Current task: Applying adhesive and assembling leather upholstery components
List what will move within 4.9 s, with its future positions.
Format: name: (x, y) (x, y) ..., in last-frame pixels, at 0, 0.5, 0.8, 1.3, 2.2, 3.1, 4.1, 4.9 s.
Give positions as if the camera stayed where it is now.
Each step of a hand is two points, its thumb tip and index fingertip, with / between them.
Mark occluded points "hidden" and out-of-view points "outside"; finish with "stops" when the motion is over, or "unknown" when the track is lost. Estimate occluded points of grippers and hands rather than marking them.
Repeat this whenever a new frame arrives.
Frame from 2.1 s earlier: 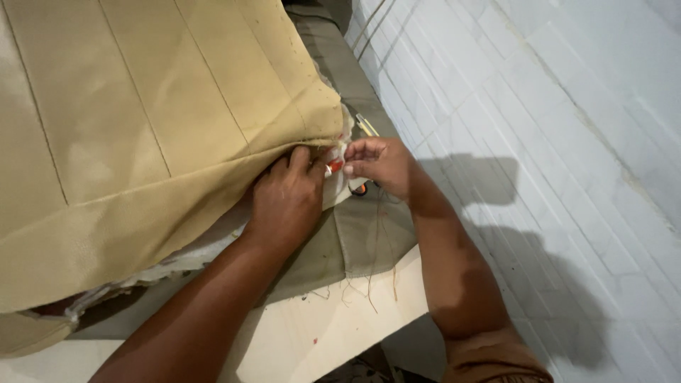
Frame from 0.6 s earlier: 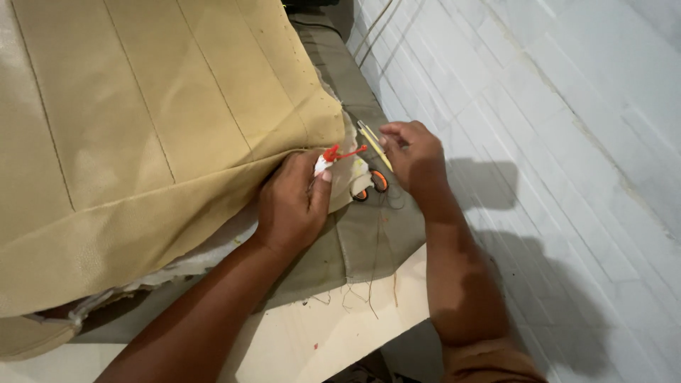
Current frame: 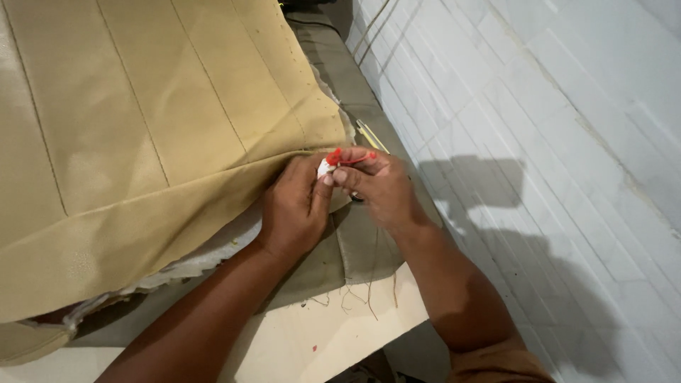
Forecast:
white glue tube with red cap: (326, 167) (320, 162) (340, 166) (361, 181) (350, 208) (368, 189) (356, 75) (343, 136)
tan leather seat cover with padding: (147, 138) (145, 134) (130, 133) (120, 150) (104, 163) (120, 156) (90, 194) (103, 201)
left hand: (329, 173)/(333, 157) (324, 168)/(334, 152) (348, 179)/(334, 145) (236, 259)/(239, 178) (193, 218)/(229, 186) (200, 223)/(222, 191) outside (63, 299)/(33, 282)
right hand: (336, 170)/(338, 155) (358, 157)/(355, 133) (343, 184)/(339, 171) (380, 202)/(362, 175) (359, 213)/(351, 207) (348, 128)/(337, 137) (329, 68)/(336, 77) (306, 119)/(317, 124)

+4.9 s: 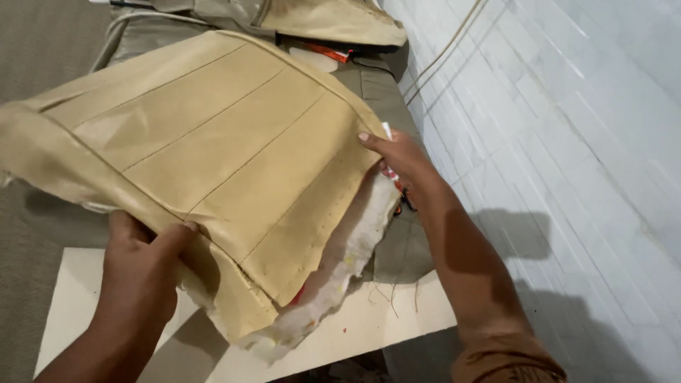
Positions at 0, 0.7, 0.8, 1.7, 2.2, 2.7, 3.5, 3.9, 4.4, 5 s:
white glue tube with red cap: (388, 154) (401, 202) (399, 203) (397, 199) (345, 229) (411, 217) (298, 241) (302, 252) (305, 251) (354, 236)
tan leather seat cover with padding: (218, 170) (239, 135) (245, 144) (232, 148) stops
left hand: (187, 228)/(167, 215) (143, 131)/(151, 96) (145, 136)/(151, 118) (328, 251)/(338, 235) (318, 254)/(319, 243) (310, 283)/(306, 283) (315, 243)/(321, 236) (321, 252)/(328, 241) (318, 252)/(328, 245) (335, 261)/(329, 222)
right hand: (361, 137)/(368, 143) (369, 193)/(380, 205) (373, 193)/(379, 201) (403, 174)/(391, 168) (354, 207)/(339, 195) (411, 201)/(405, 205) (355, 243)/(356, 222) (358, 216)/(360, 209) (346, 226)/(346, 220) (352, 249)/(357, 237)

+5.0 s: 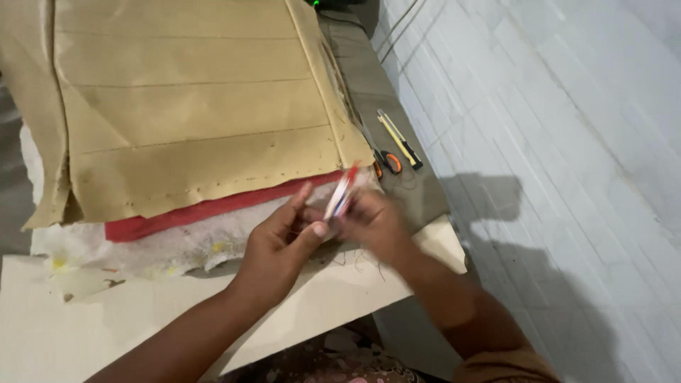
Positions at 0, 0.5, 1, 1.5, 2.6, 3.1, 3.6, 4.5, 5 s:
white glue tube with red cap: (339, 198) (382, 143) stops
left hand: (320, 230)/(309, 189) (281, 232)/(281, 217) (291, 212)/(286, 182) (282, 169)/(276, 172) (322, 193)/(321, 171) (342, 206)/(332, 160) (329, 190)/(318, 116) (279, 132)/(293, 120) (268, 114)/(266, 108)
right hand: (336, 216)/(341, 203) (388, 151)/(390, 142) (336, 202)/(338, 201) (326, 156)/(327, 152) (350, 142)/(342, 134) (363, 158)/(370, 135) (322, 162)/(325, 149) (328, 186)/(321, 151) (316, 159)/(322, 158)

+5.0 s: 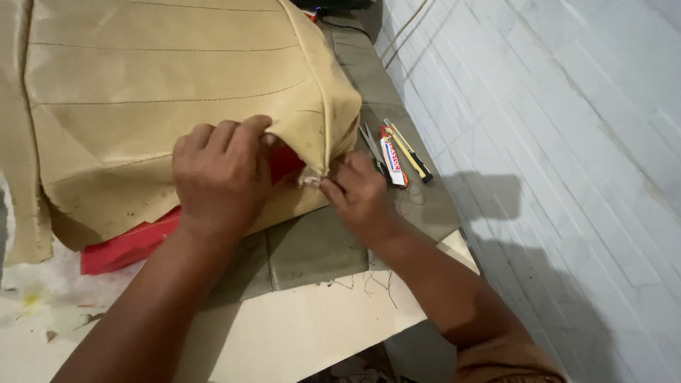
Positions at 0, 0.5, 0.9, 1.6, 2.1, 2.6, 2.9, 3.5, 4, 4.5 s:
left hand: (268, 132)/(265, 126) (321, 209)/(321, 203) (301, 211)/(299, 209) (196, 256)/(200, 241) (188, 209)/(184, 209) (196, 236)/(176, 219) (151, 245)/(140, 240) (156, 228)/(114, 169) (124, 276)/(106, 250) (100, 251)/(90, 241)
right hand: (320, 178)/(326, 176) (330, 180)/(331, 185) (317, 196)/(321, 192) (347, 276)/(330, 268) (230, 243)/(226, 201) (232, 220)/(221, 208) (242, 223)/(231, 210) (216, 246)/(199, 232) (205, 238)/(186, 213) (189, 250)/(186, 220)

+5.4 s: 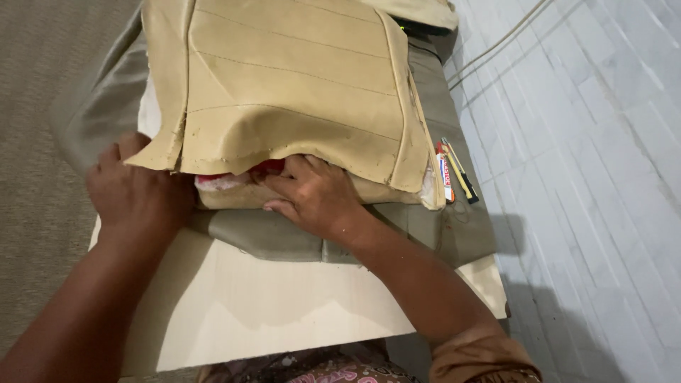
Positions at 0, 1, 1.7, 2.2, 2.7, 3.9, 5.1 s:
left hand: (172, 172)/(165, 155) (237, 179)/(213, 173) (267, 178)/(252, 165) (270, 168)/(254, 156) (320, 185)/(300, 177) (344, 194)/(335, 189) (363, 198)/(355, 188)
right hand: (265, 206)/(269, 183) (266, 202)/(270, 185) (290, 189)/(293, 177) (323, 201)/(320, 179) (346, 188)/(354, 193) (400, 171)/(409, 144) (387, 169)/(401, 149)

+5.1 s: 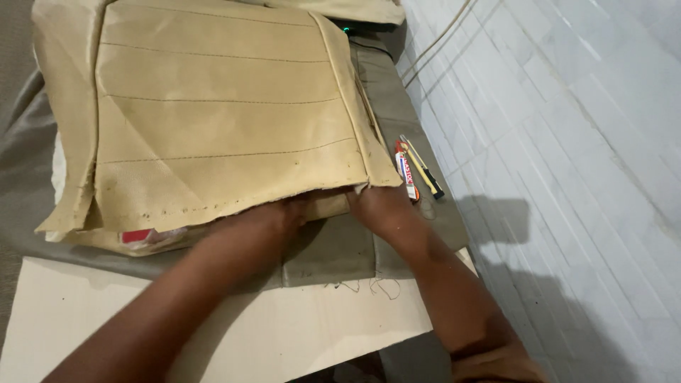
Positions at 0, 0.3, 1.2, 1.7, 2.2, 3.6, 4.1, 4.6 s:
tan leather seat cover with padding: (218, 119) (216, 115) (217, 115) (219, 118) (219, 125) (210, 139) (208, 140) (202, 141)
left hand: (316, 215)/(308, 205) (306, 218)/(295, 208) (250, 156)/(290, 171) (276, 171)/(289, 184) (281, 232)/(305, 206) (277, 225)/(277, 189) (321, 279)/(315, 256) (332, 239)/(325, 196)
right hand: (341, 181)/(354, 157) (340, 173)/(357, 149) (374, 154)/(377, 141) (321, 196)/(333, 141) (332, 183)/(312, 168) (310, 212)/(322, 214) (305, 207)/(321, 219) (379, 172)/(383, 169)

